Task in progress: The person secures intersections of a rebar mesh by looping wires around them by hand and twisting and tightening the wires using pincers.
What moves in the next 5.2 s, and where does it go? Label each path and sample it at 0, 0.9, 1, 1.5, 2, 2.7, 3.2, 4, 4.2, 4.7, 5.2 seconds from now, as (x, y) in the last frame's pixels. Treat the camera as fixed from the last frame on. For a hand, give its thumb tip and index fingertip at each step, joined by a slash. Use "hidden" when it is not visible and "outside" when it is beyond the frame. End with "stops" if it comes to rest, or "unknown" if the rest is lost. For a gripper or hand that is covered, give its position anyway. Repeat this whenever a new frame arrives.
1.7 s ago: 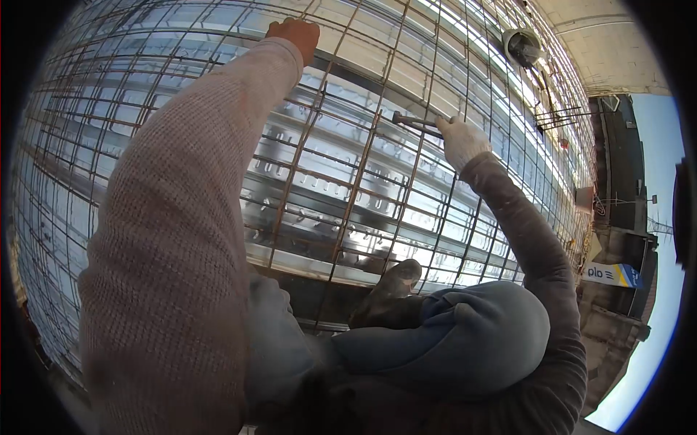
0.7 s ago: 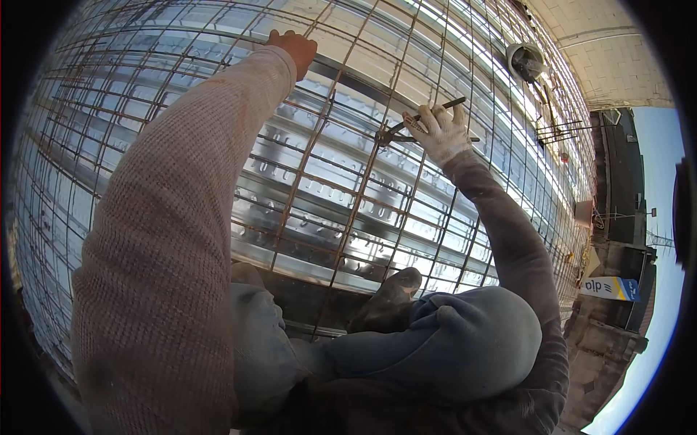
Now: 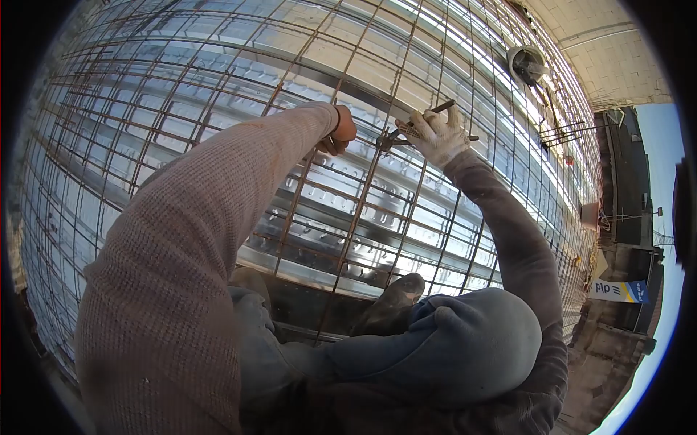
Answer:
metal pincers: (412, 132) (412, 133) (409, 132) (414, 131) (415, 159) (410, 160) (416, 159) (407, 162) (409, 153) (407, 162) (407, 146)
left hand: (351, 144)/(344, 150) (376, 150)/(382, 150) (378, 154)/(383, 149) (365, 146)/(370, 147) (329, 127)/(325, 129) (346, 65)/(337, 67) (336, 59)/(327, 62) (332, 52)/(325, 55) (342, 51)/(334, 54) (341, 52)/(331, 55) (351, 54)/(342, 55)
right hand: (420, 136)/(402, 126) (413, 142)/(411, 127) (411, 141)/(408, 127) (422, 132)/(418, 122) (431, 164)/(432, 156) (413, 153)/(422, 174) (430, 183)/(438, 170) (412, 179)/(433, 190) (436, 166)/(438, 146) (419, 159)/(429, 183) (444, 149)/(435, 131)

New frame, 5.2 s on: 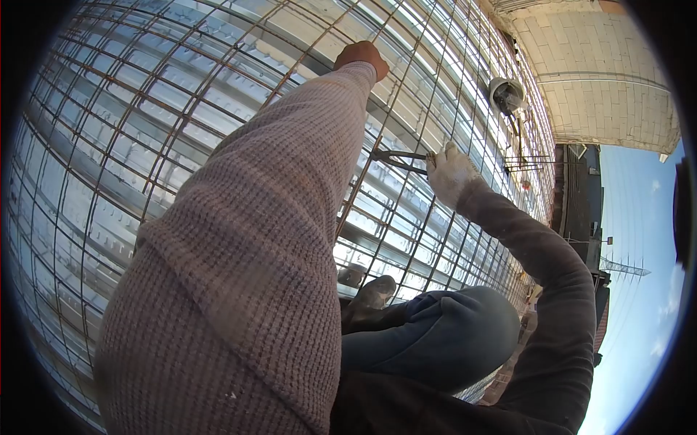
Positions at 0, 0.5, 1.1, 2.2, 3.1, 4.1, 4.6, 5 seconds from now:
metal pincers: (408, 162) (410, 175) (406, 169) (405, 184) (391, 216) (384, 232) (426, 250) outside
left hand: (378, 64)/(366, 62) (386, 65)/(372, 61) (385, 63)/(372, 60) (389, 63)/(375, 61) (354, 157)/(353, 146) (360, 164)/(344, 163) (341, 182)/(329, 166) unknown
right hand: (442, 171)/(436, 154) (421, 179)/(428, 194) (421, 178)/(431, 183) (416, 182)/(416, 202) (386, 237)/(375, 226) (384, 257)/(389, 236) (424, 289)/(425, 269) outside

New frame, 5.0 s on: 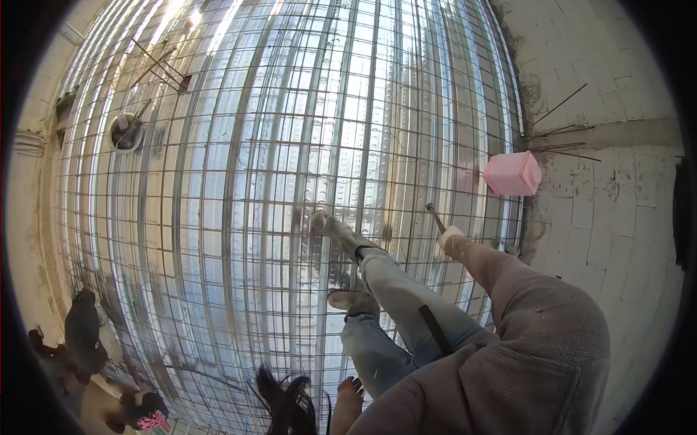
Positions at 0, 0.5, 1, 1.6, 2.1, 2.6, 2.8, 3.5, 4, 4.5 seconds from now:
metal pincers: (439, 223) (490, 296) (517, 184) (501, 104) (468, 11) outside outside outside (347, 64) (354, 127)
left hand: (351, 375)/(353, 373) (319, 374)/(320, 369) (350, 293)/(345, 291) (378, 122)/(364, 131) (363, 65)/(361, 78) (451, 24)/(451, 33) (468, 27)/(468, 35) (482, 42)/(479, 46) (452, 64)/(447, 67) (385, 113)/(383, 116)
right hand: (439, 240)/(440, 239) (479, 306)/(478, 308) (505, 215)/(499, 210) (506, 132)/(502, 141) (476, 31)/(473, 36) outside outside outside (349, 50)/(342, 57) (344, 117)/(344, 125)

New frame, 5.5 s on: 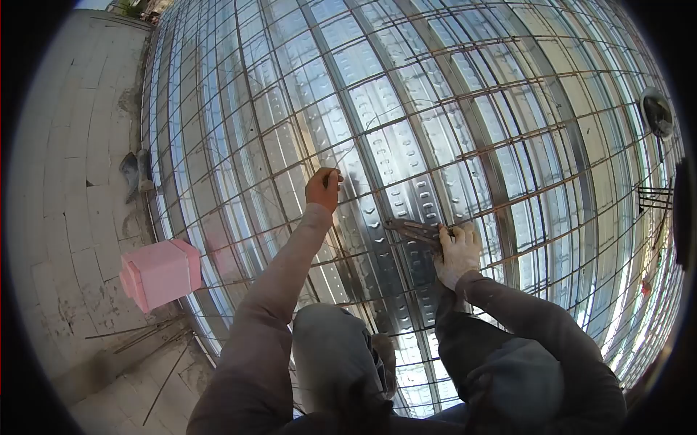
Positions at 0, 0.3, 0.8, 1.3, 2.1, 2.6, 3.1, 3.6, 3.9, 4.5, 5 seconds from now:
metal pincers: (419, 232) (417, 240) (423, 238) (440, 250) (479, 279) stops
thin tie wire: (351, 147) (320, 182) (297, 181) (316, 198) (403, 209) (510, 241) (502, 234) (495, 228) (496, 259) (490, 265) (468, 272)
left hand: (335, 173)/(338, 174) (307, 194)/(315, 195) (279, 160)/(289, 166) (288, 166)/(299, 180) (287, 210)/(293, 214) (269, 219)/(239, 217) (326, 227)/(327, 202) (384, 243)/(385, 211) (471, 283)/(496, 272) (469, 280)/(468, 280) (455, 242)/(460, 240)
right hand: (440, 255)/(448, 227) (426, 245)/(431, 223) (451, 238)/(453, 228) (437, 257)/(433, 239) (481, 243)/(480, 230) (552, 247)/(553, 231) unknown

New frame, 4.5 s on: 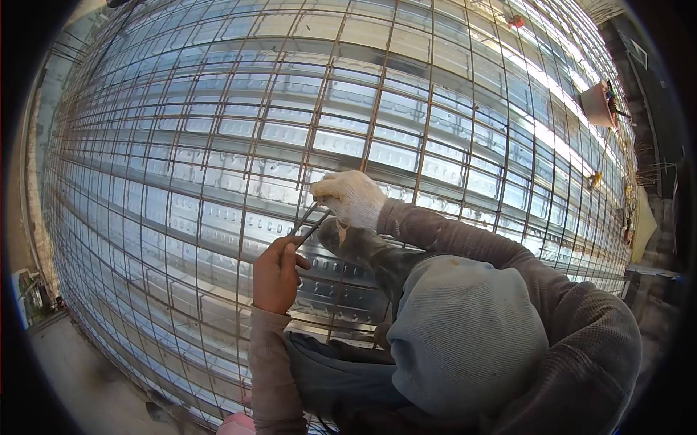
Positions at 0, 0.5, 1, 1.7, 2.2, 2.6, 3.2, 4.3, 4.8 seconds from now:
thin tie wire: (301, 212) (278, 242) (254, 275) (268, 225) (279, 192) (267, 188) (270, 220) (241, 246) (238, 247)
left hand: (289, 244)/(301, 241) (243, 240)/(251, 233) (200, 258)/(207, 255) (277, 258)/(283, 250) (230, 237)/(253, 224) (268, 218)/(286, 199) (298, 231)/(290, 209) (213, 240)/(238, 216) (242, 250)/(232, 211)
right hand: (326, 200)/(318, 197) (241, 205)/(219, 210) (298, 290)/(300, 303) (273, 163)/(242, 178) (291, 234)/(300, 247) (282, 222)/(288, 230) (278, 227)/(277, 239) (256, 230)/(256, 253) (260, 248)/(253, 254)

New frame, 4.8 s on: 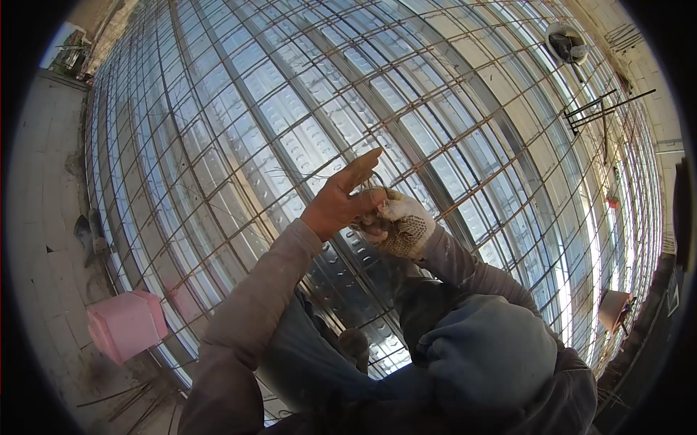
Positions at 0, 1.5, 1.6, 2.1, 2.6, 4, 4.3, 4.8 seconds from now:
thin tie wire: (365, 185) (359, 172) (366, 166) (369, 148) (354, 145) (357, 174) (401, 106) (316, 49)
left hand: (380, 193)/(376, 154) (315, 152)/(317, 145) (306, 147)/(308, 144) (281, 145)/(286, 143) (292, 138)/(294, 134) (304, 164)/(308, 171) (317, 161)/(326, 164) (280, 142)/(292, 149)
right hand: (387, 203)/(369, 201) (371, 185)/(362, 184) (374, 182)/(363, 176) (397, 174)/(365, 170) (352, 183)/(348, 169) (360, 216)/(355, 209) (373, 149)/(368, 138) (371, 168)/(367, 146)

